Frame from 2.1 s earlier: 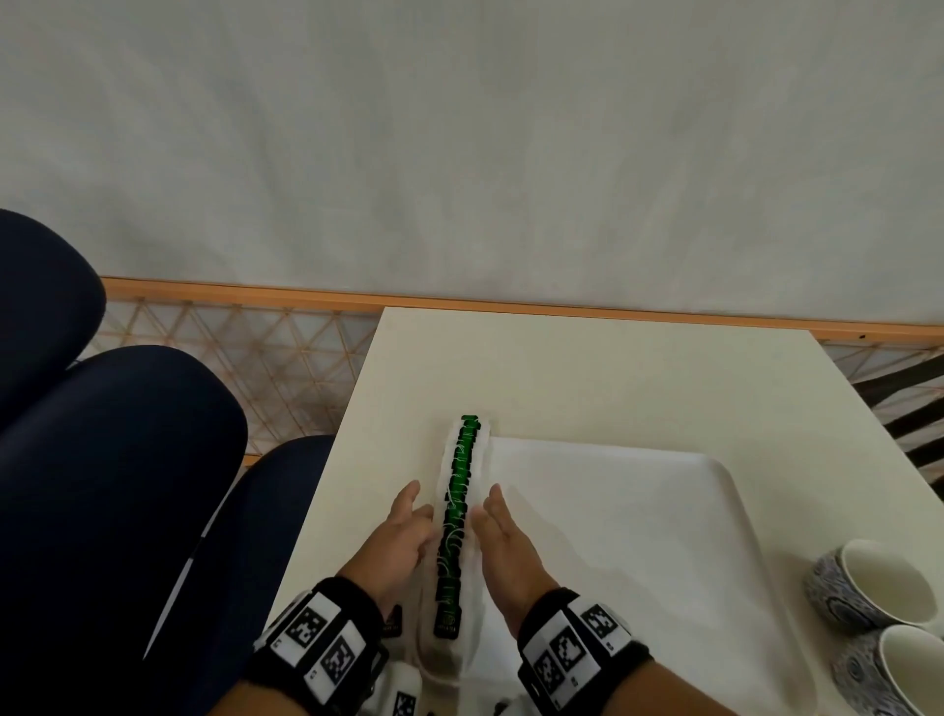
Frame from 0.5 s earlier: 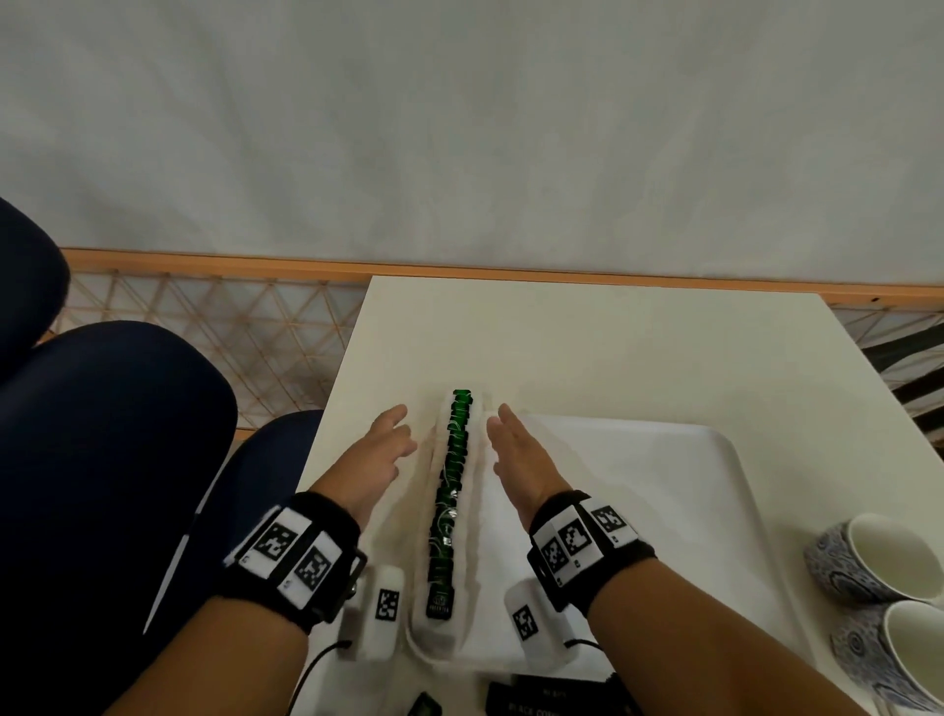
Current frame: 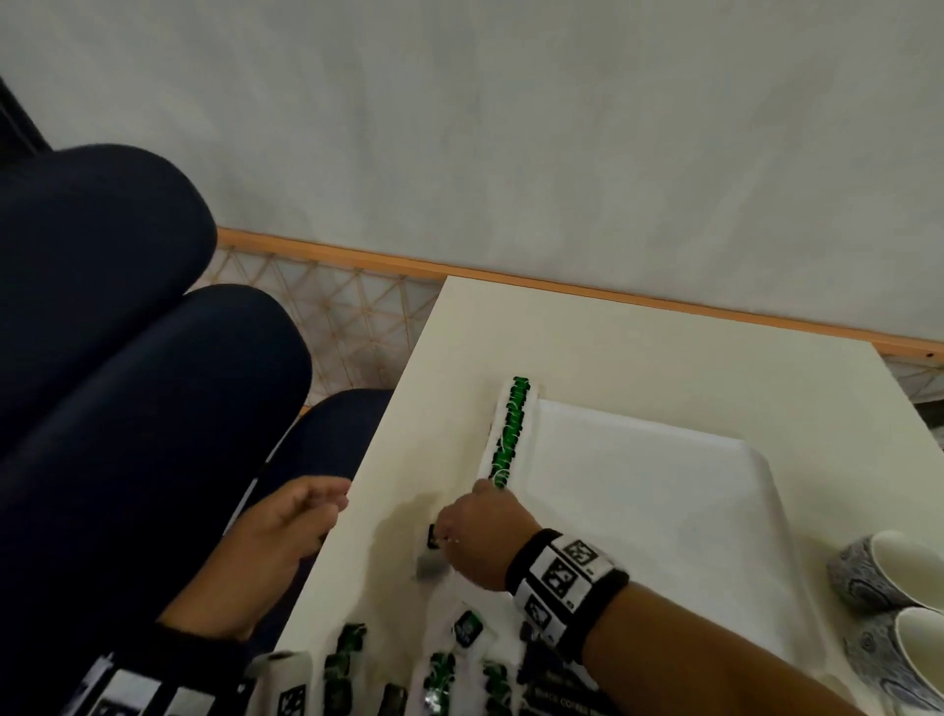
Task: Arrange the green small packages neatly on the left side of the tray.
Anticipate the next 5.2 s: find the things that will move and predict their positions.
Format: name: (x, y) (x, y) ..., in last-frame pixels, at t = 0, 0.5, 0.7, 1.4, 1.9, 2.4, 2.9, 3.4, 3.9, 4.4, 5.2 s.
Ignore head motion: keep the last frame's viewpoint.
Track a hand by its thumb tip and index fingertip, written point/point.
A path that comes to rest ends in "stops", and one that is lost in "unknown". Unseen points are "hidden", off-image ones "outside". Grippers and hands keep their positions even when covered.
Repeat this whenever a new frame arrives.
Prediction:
green-tagged tea bag: (432, 543) (421, 573) (414, 588) (499, 657) (495, 667) (525, 630) (578, 624) (578, 545) (565, 425) (555, 390) (561, 379)
small stack of green-tagged tea bags: (344, 661) (344, 661) (342, 666) (356, 652) (374, 635) (445, 574) (500, 592) (467, 522) (451, 469) (458, 457) (498, 435)
left hand: (345, 511)/(356, 488) (323, 705)/(321, 646) outside/(321, 632) (342, 699)/(352, 642) (381, 658)/(351, 641) (474, 559)/(477, 568) (535, 605)/(536, 574) (476, 527)/(486, 528) (454, 468)/(464, 463) (463, 456)/(473, 449) (501, 450)/(515, 428)
right hand: (449, 536)/(451, 534) (406, 587)/(428, 538) (405, 570)/(417, 560) (478, 657)/(489, 643) (482, 669)/(502, 657) (520, 614)/(537, 625) (567, 601)/(588, 619) (585, 533)/(589, 557) (574, 421)/(580, 437) (558, 391)/(566, 406) (526, 417)/(536, 442)

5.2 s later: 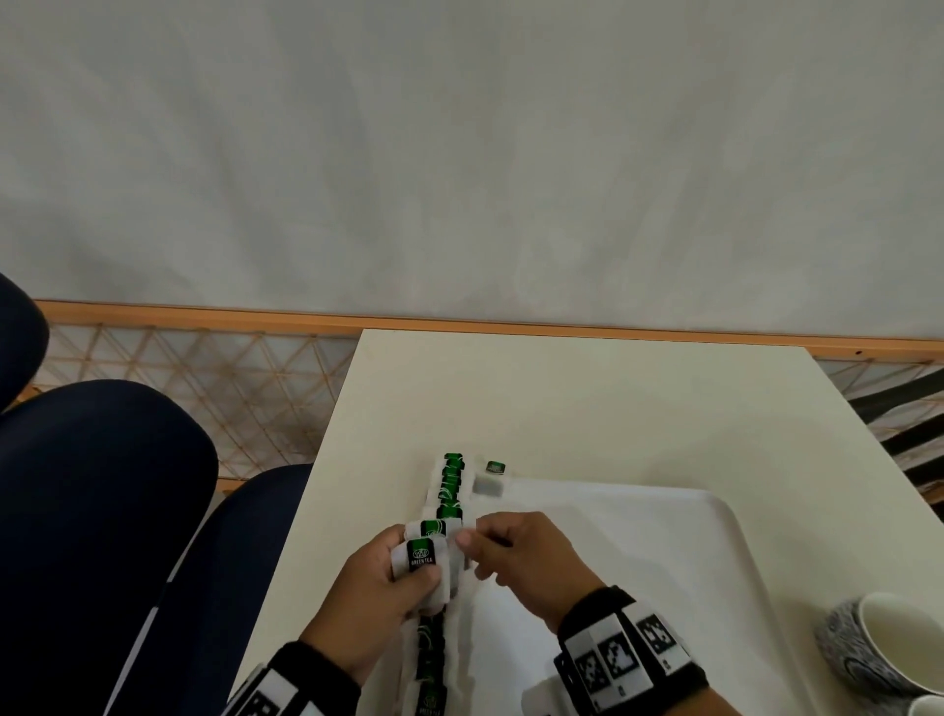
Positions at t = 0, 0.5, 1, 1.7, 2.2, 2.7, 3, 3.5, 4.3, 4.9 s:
small stack of green-tagged tea bags: (426, 555) (396, 567) (401, 563) (405, 571) (401, 573) (417, 574) hidden hidden hidden hidden
green-tagged tea bag: hidden hidden hidden hidden hidden hidden (456, 561) (491, 496) stops
left hand: (432, 576)/(446, 542) (408, 580)/(416, 559) (410, 580)/(418, 555) (410, 581)/(418, 543) (406, 585)/(414, 547) (419, 568)/(428, 537) (443, 584)/(444, 534) (419, 584)/(417, 543) (400, 589)/(401, 553) outside
right hand: (456, 533)/(472, 567) (504, 483)/(519, 507) (498, 477)/(519, 483) (504, 501)/(531, 527) (495, 486)/(510, 496) (446, 522)/(452, 545) (458, 542)/(460, 555) (493, 481)/(501, 487) (482, 522)/(513, 491) outside

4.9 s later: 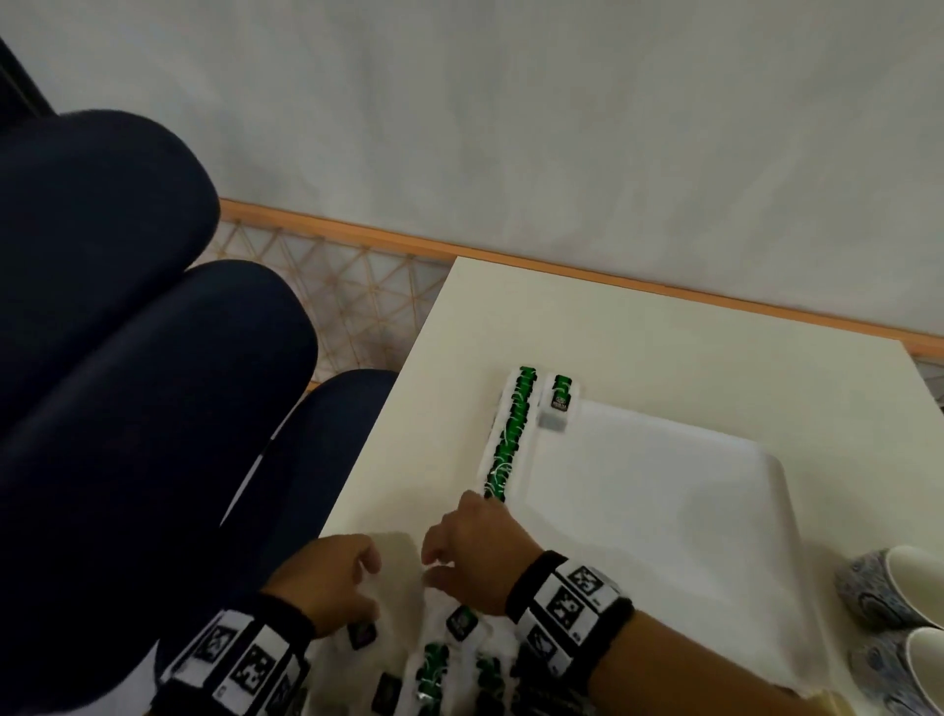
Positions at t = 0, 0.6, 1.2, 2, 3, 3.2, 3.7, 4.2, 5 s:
green-tagged tea bag: (462, 623) (455, 632) (491, 592) (558, 419) (556, 406) (557, 401) (557, 401) hidden hidden
green-tagged tea bag: (361, 633) (369, 642) (386, 630) (423, 540) (461, 451) (472, 449) (540, 432) (551, 415) (552, 415)
left hand: (375, 614)/(382, 573) (363, 641)/(358, 636) (385, 627)/(406, 600) (421, 565)/(411, 559) (460, 467)/(464, 431) (465, 452)/(470, 415) (474, 458)/(481, 421) (455, 460)/(463, 428) (453, 488)/(458, 465)
right hand: (418, 570)/(427, 553) (454, 627)/(444, 591) (486, 578)/(486, 572) (563, 417)/(566, 415) (543, 426)/(581, 405) (544, 405)/(574, 403) (545, 436)/(568, 454) (555, 419)/(568, 429) (531, 448)/(557, 434)

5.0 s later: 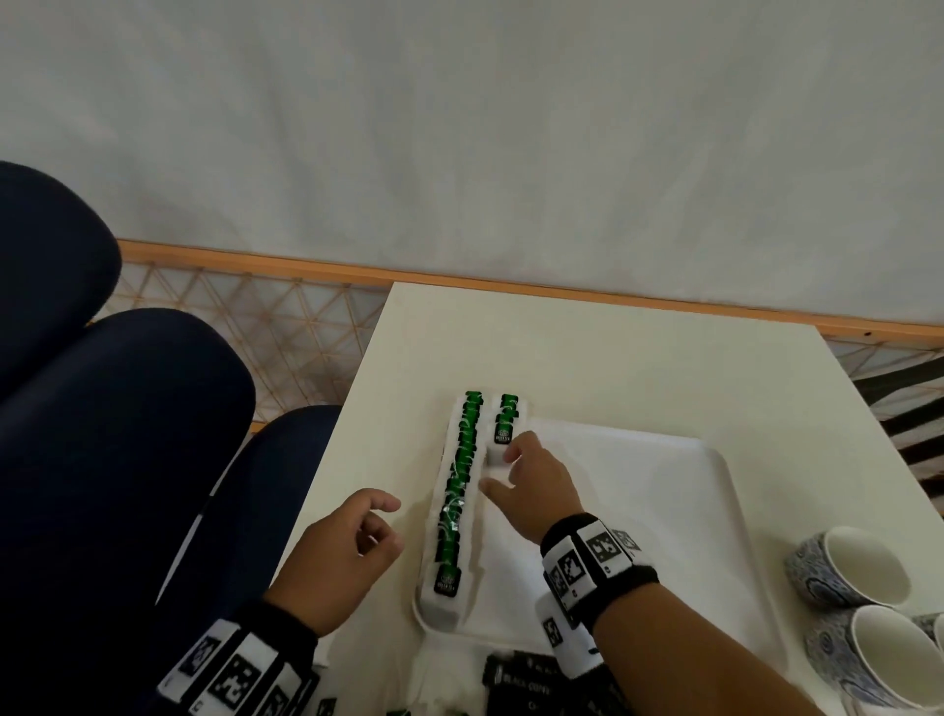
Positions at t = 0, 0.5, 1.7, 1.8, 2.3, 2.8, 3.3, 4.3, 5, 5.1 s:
thick stack of green-tagged tea bags: hidden outside outside outside (428, 651) (439, 504) (424, 475) (436, 474) (424, 482) (423, 482)
green-tagged tea bag: hidden hidden hidden hidden hidden (479, 548) (511, 463) (508, 434) hidden hidden
green-tagged tea bag: hidden hidden hidden hidden hidden hidden hidden (459, 480) (505, 459) (504, 458)
left hand: (400, 539)/(403, 514) outside outside outside outside/(460, 644) (463, 527)/(465, 498) (437, 476)/(444, 453) (451, 496)/(453, 461) (442, 486)/(447, 474) (439, 487)/(444, 473)
right hand: (481, 479)/(506, 462) outside/(405, 691) outside outside (428, 685)/(440, 644) (477, 559)/(497, 543) (515, 467)/(533, 481) (475, 454)/(485, 478) (503, 463)/(523, 483) (503, 462)/(530, 480)

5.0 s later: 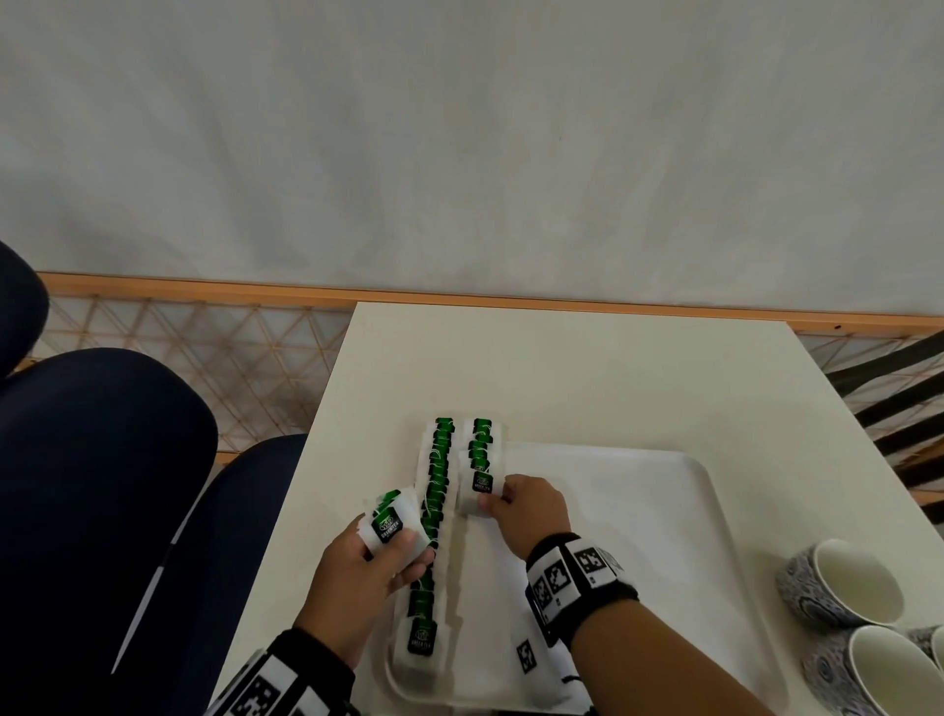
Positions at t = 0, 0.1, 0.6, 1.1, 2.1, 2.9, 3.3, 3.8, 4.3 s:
thick stack of green-tagged tea bags: (392, 526) (391, 526) (387, 529) (412, 539) (402, 513) (374, 511) (371, 515) (408, 520) (393, 527)
green-tagged tea bag: hidden hidden hidden hidden (422, 526) (482, 504) (478, 496) (475, 495) hidden
left hand: (409, 532)/(415, 517) (406, 534)/(412, 517) (405, 535)/(411, 518) (421, 543)/(440, 531) (430, 540)/(430, 520) (386, 516)/(392, 508) (381, 522)/(390, 513) (405, 535)/(421, 521) (413, 523)/(420, 517)
right hand: (478, 493)/(501, 513) (478, 492)/(507, 511) (460, 501)/(505, 482) (445, 505)/(447, 509) (435, 556)/(450, 519) (485, 505)/(518, 527) (463, 502)/(501, 500) (477, 481)/(505, 488) (434, 537)/(455, 513)

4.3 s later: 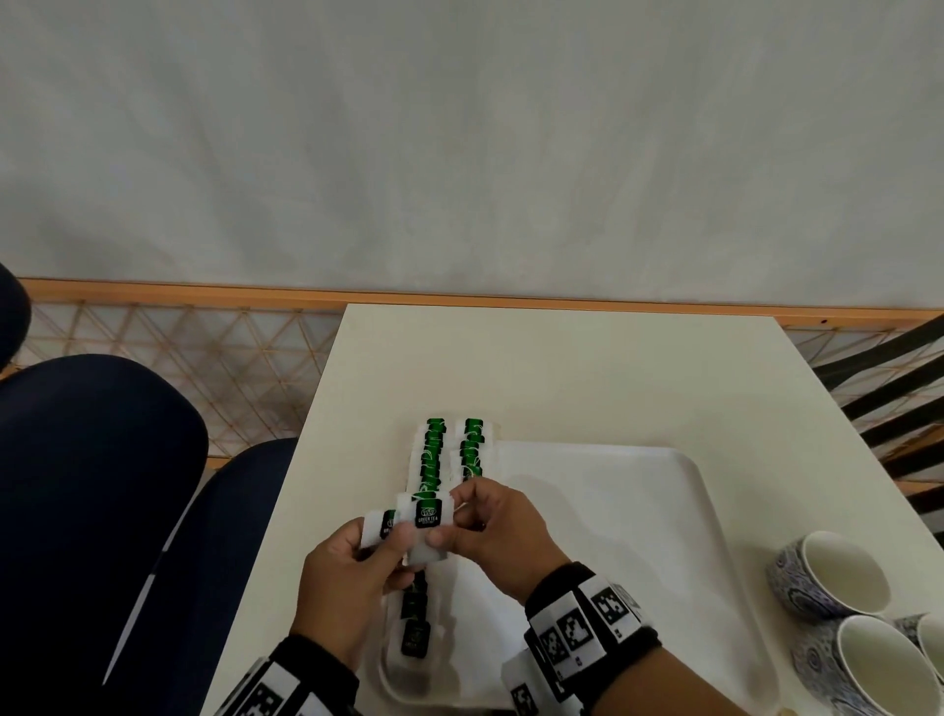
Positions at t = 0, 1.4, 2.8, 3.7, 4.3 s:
green-tagged tea bag: (428, 523) (474, 519) (468, 504) hidden hidden
left hand: (405, 525)/(412, 518) (384, 544)/(380, 518) (394, 540)/(397, 521) (393, 523)/(397, 520) (379, 530)/(399, 529)
right hand: (427, 538)/(447, 514) (482, 520)/(486, 522) (471, 486)/(504, 487) (477, 511)/(501, 528) (469, 507)/(501, 500)

